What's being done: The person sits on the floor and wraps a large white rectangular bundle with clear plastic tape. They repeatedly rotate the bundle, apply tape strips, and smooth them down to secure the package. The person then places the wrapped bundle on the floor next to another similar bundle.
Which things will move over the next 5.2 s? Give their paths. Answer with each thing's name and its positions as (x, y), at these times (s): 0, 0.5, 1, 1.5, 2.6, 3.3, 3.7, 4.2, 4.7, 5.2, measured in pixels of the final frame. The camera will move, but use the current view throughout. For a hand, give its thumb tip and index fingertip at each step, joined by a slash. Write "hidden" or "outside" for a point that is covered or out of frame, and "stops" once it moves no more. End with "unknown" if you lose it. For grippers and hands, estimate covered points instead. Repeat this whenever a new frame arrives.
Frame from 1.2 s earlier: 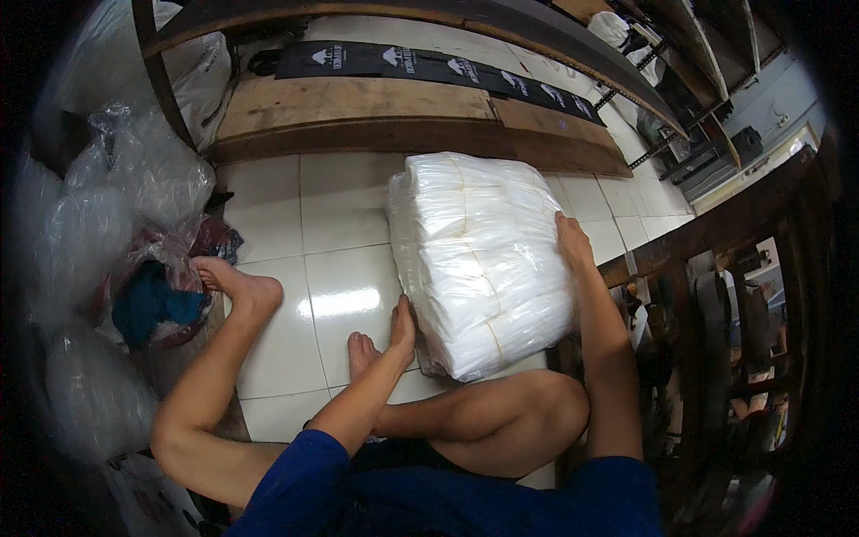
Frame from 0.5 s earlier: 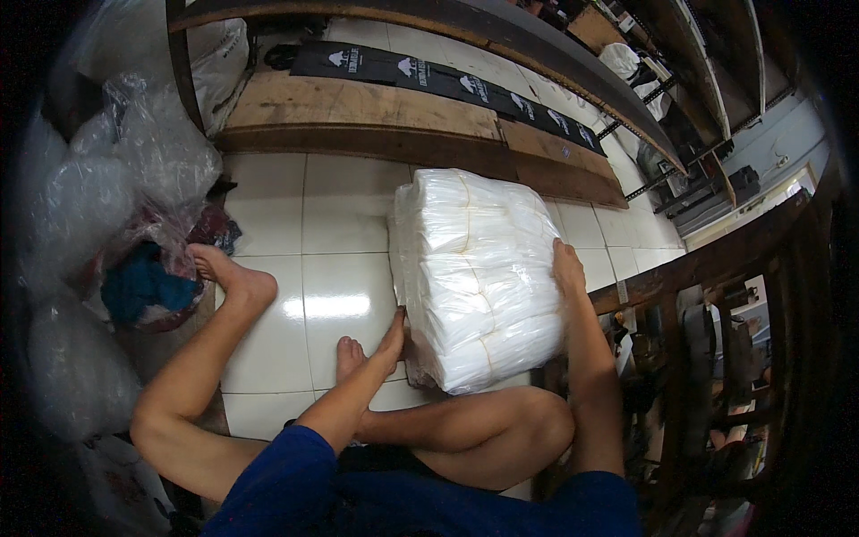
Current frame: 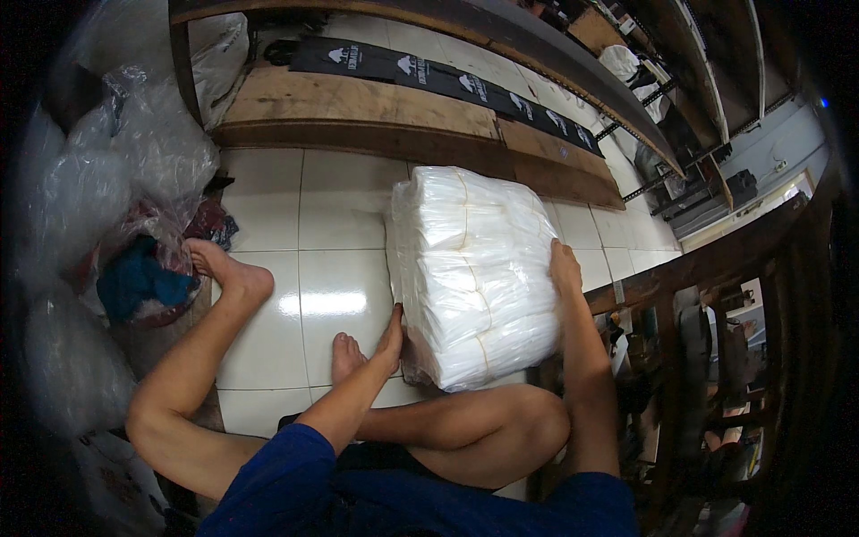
left hand: (396, 307)/(401, 313) (393, 311)/(405, 319) (398, 313)/(409, 320) (400, 314)/(410, 323) (368, 311)/(378, 320) (139, 219)/(152, 228) (220, 140)/(224, 152) (363, 124)/(343, 146) (326, 149)/(324, 173) (316, 201)/(323, 216)
right hand: (557, 241)/(561, 247) (577, 188)/(589, 166) (494, 233)/(510, 207) (496, 234)/(511, 207) (495, 231)/(512, 208) (492, 227)/(509, 204) (508, 203)/(518, 198) (448, 160)/(463, 156) (461, 188)/(463, 199) (429, 221)/(451, 201)

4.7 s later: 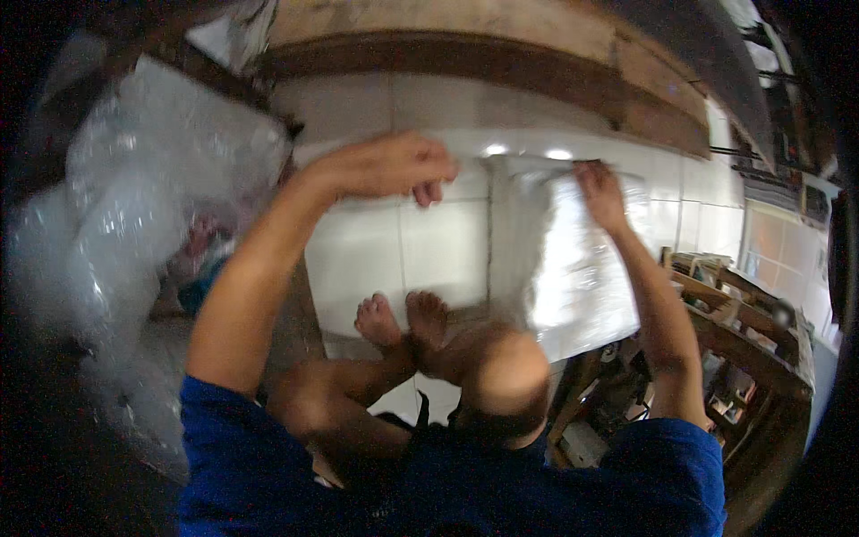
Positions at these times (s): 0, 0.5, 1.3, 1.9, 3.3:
left hand: (454, 172)/(446, 188) (442, 233)/(445, 237) (653, 270)/(615, 264) (634, 167)/(577, 141) (809, 196)/(790, 188)
right hand: (580, 167)/(577, 167) (544, 209)/(567, 179) (615, 395)/(589, 320) (802, 341)/(773, 303) (828, 239)/(815, 227)

